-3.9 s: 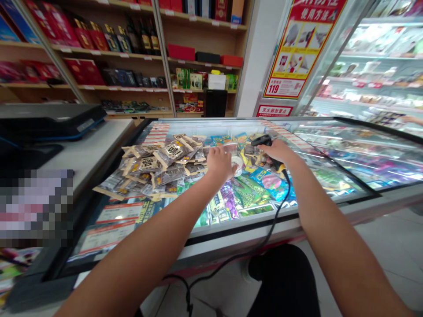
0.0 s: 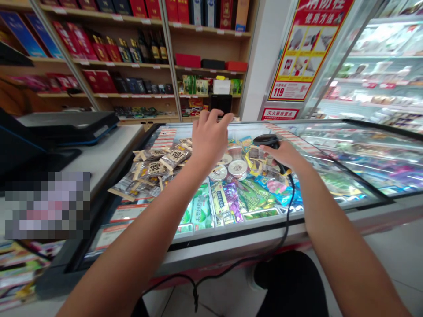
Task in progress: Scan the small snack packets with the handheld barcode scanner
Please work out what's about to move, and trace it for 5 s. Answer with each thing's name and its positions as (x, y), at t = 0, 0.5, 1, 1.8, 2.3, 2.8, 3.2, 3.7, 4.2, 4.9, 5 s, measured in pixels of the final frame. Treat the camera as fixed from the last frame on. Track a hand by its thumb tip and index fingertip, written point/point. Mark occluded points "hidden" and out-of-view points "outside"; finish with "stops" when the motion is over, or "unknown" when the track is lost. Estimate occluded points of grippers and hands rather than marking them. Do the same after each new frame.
black and yellow barcode scanner: (272, 148) (269, 157) (265, 163) (252, 150) (251, 152) (257, 150) (260, 149) (240, 149) (240, 150) (244, 148) (249, 147)
small tan-edged snack packet: hidden hidden hidden (200, 141) (190, 135) hidden hidden hidden hidden hidden hidden
small tan-edged snack packet: hidden hidden hidden hidden hidden hidden hidden (218, 158) (188, 135) (184, 130) (179, 123)
left hand: (223, 127)/(232, 122) (183, 145)/(183, 146) (241, 193)/(244, 188) (201, 141)/(203, 143) (191, 134)/(190, 132) (171, 150)/(168, 151) (194, 150)/(199, 151) (220, 160)/(220, 157) (192, 140)/(191, 135) (188, 137)/(186, 129) (182, 134)/(182, 124)
right hand: (259, 148)/(266, 153) (263, 165)/(267, 161) (260, 176)/(262, 169) (242, 158)/(246, 159) (241, 166)/(246, 165) unknown

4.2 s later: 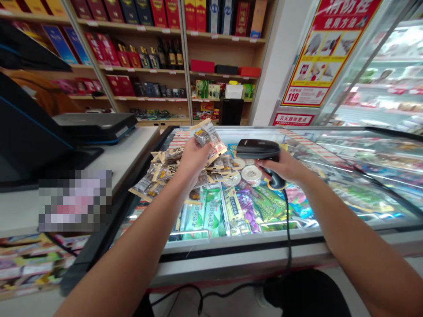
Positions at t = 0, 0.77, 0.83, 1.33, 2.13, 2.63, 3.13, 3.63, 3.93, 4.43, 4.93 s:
black and yellow barcode scanner: (264, 157) (267, 154) (271, 153) (295, 164) (277, 149) (277, 150) (268, 162) (270, 161) (272, 153) (267, 157) (258, 158)
small tan-edged snack packet: (209, 138) (205, 134) (202, 127) hidden hidden hidden hidden hidden hidden hidden hidden
small tan-edged snack packet: hidden hidden hidden hidden (234, 159) (213, 161) (208, 151) (210, 151) (242, 189) (229, 188) (219, 188)
left hand: (213, 144)/(211, 139) (209, 140)/(207, 133) (204, 137)/(204, 128) (177, 146)/(181, 146) (241, 160)/(240, 157) (209, 145)/(221, 157) (203, 137)/(212, 137) (208, 137)/(217, 134) (252, 200)/(248, 176) (244, 202)/(246, 191) (236, 196)/(237, 198)
right hand: (255, 167)/(260, 168) (259, 162)/(261, 163) (263, 157)/(263, 158) (287, 161)/(292, 165) (268, 146)/(266, 151) (273, 150)/(264, 155) (261, 166)/(263, 171) (262, 163)/(264, 168) (259, 156)/(265, 160) (251, 161)/(258, 162) (252, 165)/(251, 161)

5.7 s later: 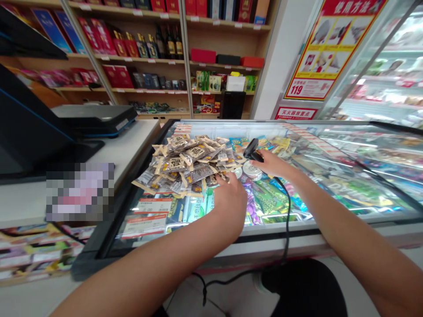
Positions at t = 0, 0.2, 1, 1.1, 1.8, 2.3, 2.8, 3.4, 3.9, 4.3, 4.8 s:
black and yellow barcode scanner: (254, 153) (255, 152) (248, 148) (248, 148) (254, 156) (206, 150) (205, 150) (222, 170) (225, 170) (220, 167) (214, 164)
small tan-edged snack packet: hidden hidden hidden hidden hidden hidden (224, 154) (243, 138) (244, 137) hidden hidden
left hand: (236, 194)/(235, 183) (242, 191)/(237, 180) (215, 152)/(210, 149) (185, 130)/(191, 160) (215, 153)/(215, 162) (212, 146)/(214, 151) (208, 151)/(212, 157) (228, 165)/(226, 176) (232, 166)/(228, 177) (222, 161)/(223, 173) (217, 156)/(217, 169)
right hand: (251, 162)/(252, 159) (251, 158)/(252, 152) (238, 159)/(238, 149) (265, 139)/(256, 160) (254, 166)/(260, 164) (220, 146)/(223, 158) (220, 148)/(221, 150) (245, 133)/(248, 130) (248, 132)/(250, 128) (261, 145)/(261, 142) (228, 159)/(228, 153)

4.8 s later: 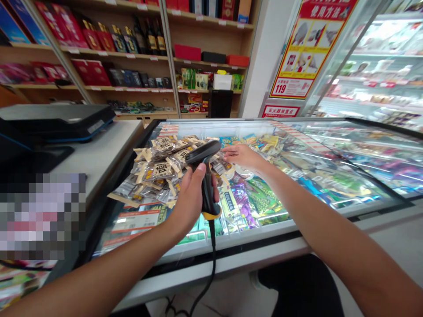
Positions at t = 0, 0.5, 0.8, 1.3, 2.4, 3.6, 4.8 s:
small tan-edged snack packet: hidden (223, 156) (230, 147) (236, 142) (230, 148) (233, 148) hidden
left hand: (209, 161)/(209, 174) (206, 160)/(209, 173) (207, 160)/(212, 177) (208, 159)/(214, 177) (202, 162)/(212, 178) (195, 161)/(208, 173) (202, 162)/(211, 175)
right hand: (220, 161)/(219, 154) (221, 165)/(225, 159) (228, 157)/(232, 149) (234, 152)/(239, 144) (230, 162)/(228, 150) (236, 159)/(234, 149) (219, 166)/(221, 160)

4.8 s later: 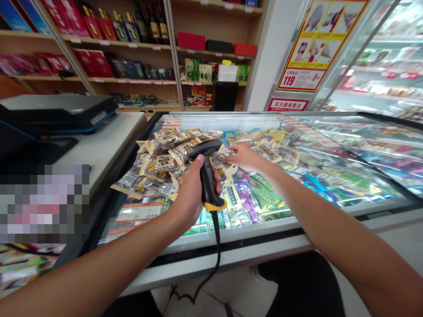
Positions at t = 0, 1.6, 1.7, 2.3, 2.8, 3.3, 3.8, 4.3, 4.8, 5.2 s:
black and yellow barcode scanner: (207, 167) (203, 159) (194, 154) (203, 157) (205, 157) (192, 149) (197, 153) (211, 163) (207, 161) (199, 154)
small tan-edged snack packet: hidden hidden (215, 151) (239, 140) (242, 144) hidden hidden hidden hidden hidden
small tan-edged snack packet: hidden hidden hidden hidden hidden hidden (222, 156) (235, 159) (253, 155) hidden
left hand: (204, 154)/(213, 168) (200, 145)/(211, 160) (189, 139)/(202, 154) (205, 142)/(211, 163) (208, 140)/(212, 165) (193, 131)/(199, 148) (201, 137)/(205, 156) (222, 152)/(214, 172) (214, 146)/(212, 166) (203, 139)/(205, 155)

